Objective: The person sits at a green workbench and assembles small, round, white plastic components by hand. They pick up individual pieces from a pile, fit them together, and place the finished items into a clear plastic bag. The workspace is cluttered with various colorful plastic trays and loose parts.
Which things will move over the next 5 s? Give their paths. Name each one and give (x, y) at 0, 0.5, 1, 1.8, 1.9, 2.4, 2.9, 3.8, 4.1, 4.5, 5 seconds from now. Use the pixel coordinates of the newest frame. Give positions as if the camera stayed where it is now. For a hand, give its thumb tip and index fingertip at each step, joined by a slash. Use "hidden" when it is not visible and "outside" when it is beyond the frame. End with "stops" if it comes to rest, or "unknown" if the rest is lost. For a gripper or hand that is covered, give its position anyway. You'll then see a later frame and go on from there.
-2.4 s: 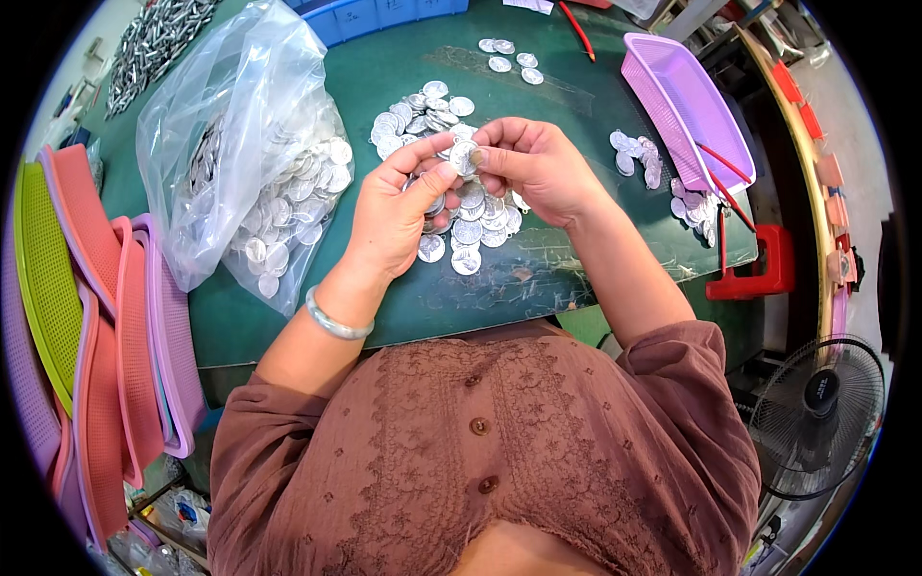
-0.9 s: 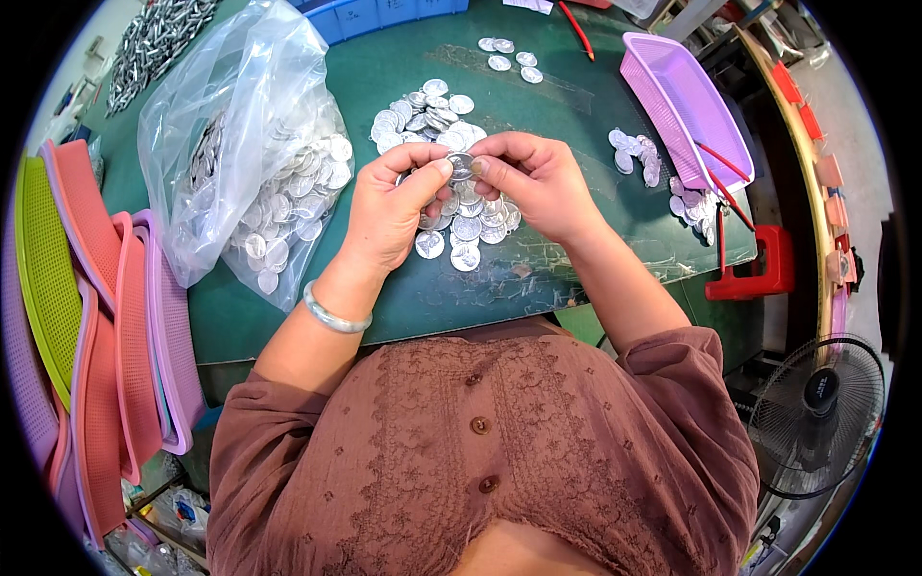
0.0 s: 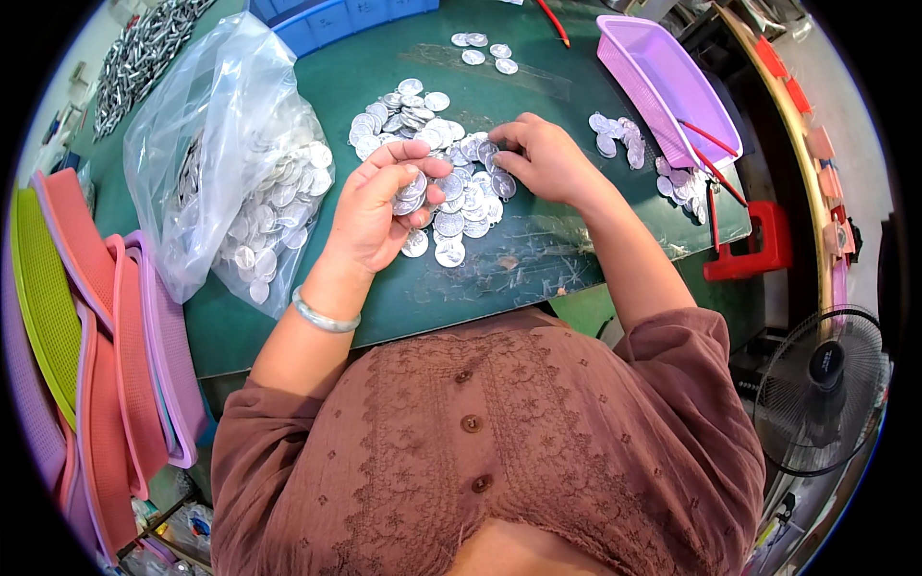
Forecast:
handful of silver medallions: (409, 193) (411, 202) (422, 188) (455, 205) (454, 209) (452, 210) (453, 212) (465, 229) stops
round silver medallion: hidden hidden (479, 153) (480, 157) (479, 161) (484, 173) (478, 176) hidden hidden hidden hidden
round silver medallion: hidden hidden hidden hidden hidden hidden hidden (505, 195) (501, 177) stops
left hand: (411, 163)/(423, 154) (420, 169)/(432, 164) (454, 170)/(453, 161) (471, 166)/(467, 163) (473, 171)/(469, 169) (469, 170)/(470, 165) (469, 176)/(467, 174) (489, 188)/(485, 190) stops
right hand: (503, 156)/(498, 137) (493, 164)/(500, 146) (491, 161)/(490, 152) (501, 171)/(488, 164) (502, 171)/(489, 164) (505, 182)/(495, 179) (514, 167)/(501, 159) (526, 173)/(509, 145) (525, 182)/(510, 171) (529, 183)/(513, 173) (530, 186)/(519, 180)

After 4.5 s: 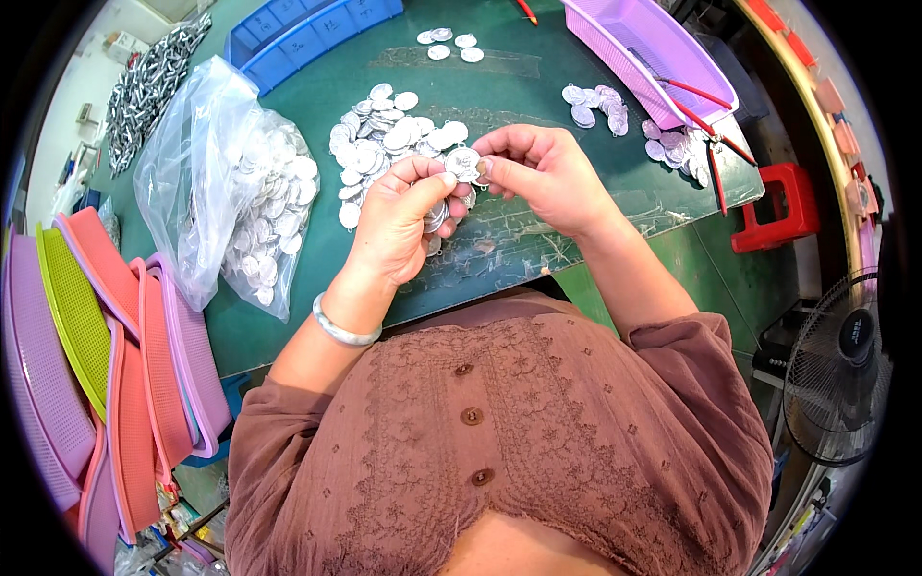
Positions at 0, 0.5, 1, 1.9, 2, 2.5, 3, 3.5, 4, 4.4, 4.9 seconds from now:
handful of silver medallions: (435, 215) (435, 214) (435, 220) (448, 224) (453, 226) (473, 201) (479, 209) (485, 212) (485, 204) (482, 201) (478, 194)
round silver medallion: (462, 164) (461, 166) (464, 173) (481, 187) (482, 190) hidden hidden hidden hidden hidden hidden
round silver medallion: hidden hidden hidden hidden hidden (479, 196) (497, 193) (508, 193) (521, 181) (520, 179) (544, 169)
left hand: (448, 175)/(447, 174) (449, 174)/(449, 172) (457, 178)/(459, 176) (473, 191)/(473, 191) (476, 190)/(476, 192) (469, 176)/(495, 157) (502, 209)/(497, 150) (509, 208)/(507, 168) (500, 192)/(499, 180) (497, 189)/(495, 175) (502, 196)/(494, 162)
right hand: (485, 165)/(472, 158) (485, 168)/(476, 163) (484, 167)/(475, 167) (492, 175)/(488, 177) (495, 175)/(491, 178) (593, 122)/(597, 120) (522, 208)/(515, 183) (523, 198)/(522, 189) (536, 185)/(537, 176) (534, 189)/(537, 180) (549, 173)/(550, 163)

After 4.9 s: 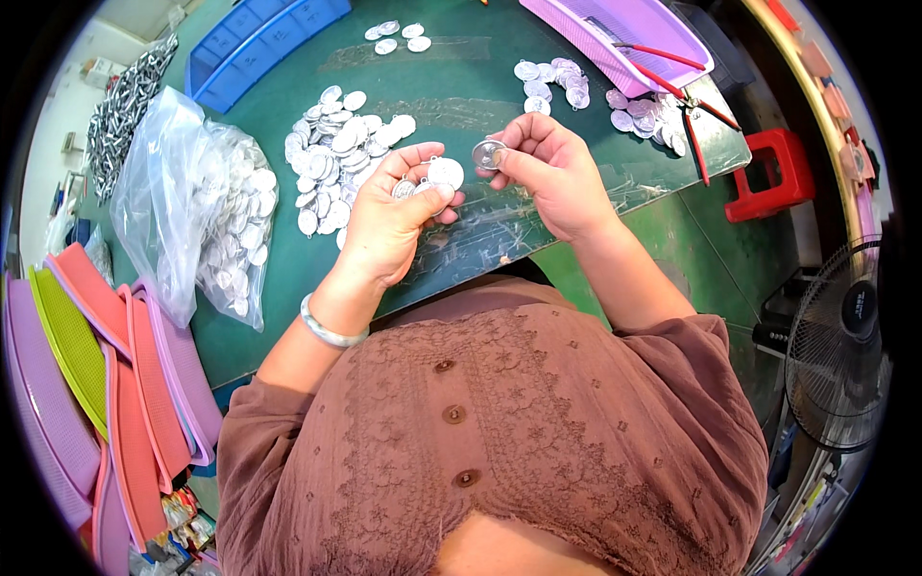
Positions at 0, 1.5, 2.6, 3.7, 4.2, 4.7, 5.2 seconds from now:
handful of silver medallions: (425, 187) (431, 196) (423, 194) (412, 193) (425, 197) (415, 199) (416, 228)
round silver medallion: (490, 154) (509, 173) hidden hidden hidden hidden hidden
round silver medallion: (445, 174) (462, 173) (552, 104) hidden hidden hidden hidden
round silver medallion: hidden (446, 196) (450, 180) (448, 178) (496, 125) (522, 110) (522, 110)
left hand: (448, 187)/(441, 152) (442, 202)/(454, 159) (441, 187)/(445, 157) (440, 185)/(440, 151) (431, 202)/(446, 152) (416, 223)/(440, 150) (415, 193)/(437, 181)
right hand: (495, 157)/(496, 146) (482, 180)/(480, 171) (545, 102)/(550, 92) (464, 182)/(461, 174) (509, 121)/(509, 123) (461, 166)/(451, 158) (457, 173)/(444, 165)

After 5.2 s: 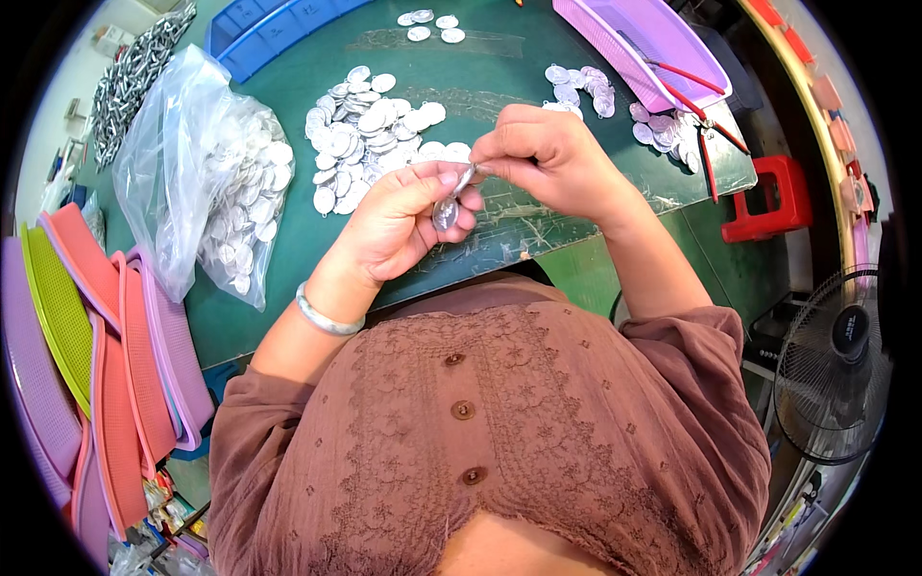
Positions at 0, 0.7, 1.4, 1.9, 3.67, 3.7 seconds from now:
handful of silver medallions: (444, 215) (442, 205) (443, 206) (446, 190) hidden hidden
round silver medallion: (462, 180) (461, 171) (468, 173) (516, 160) (398, 197) (394, 202)
left hand: (447, 179)/(469, 170) (455, 171)/(452, 163) (443, 168)/(459, 165) (438, 199)/(454, 137) (369, 171)/(403, 161) (365, 170)/(406, 159)
right hand: (491, 164)/(479, 155) (488, 173)/(477, 169) (488, 166)/(482, 168) (523, 149)/(515, 140) (412, 186)/(407, 186) (404, 190)/(399, 187)

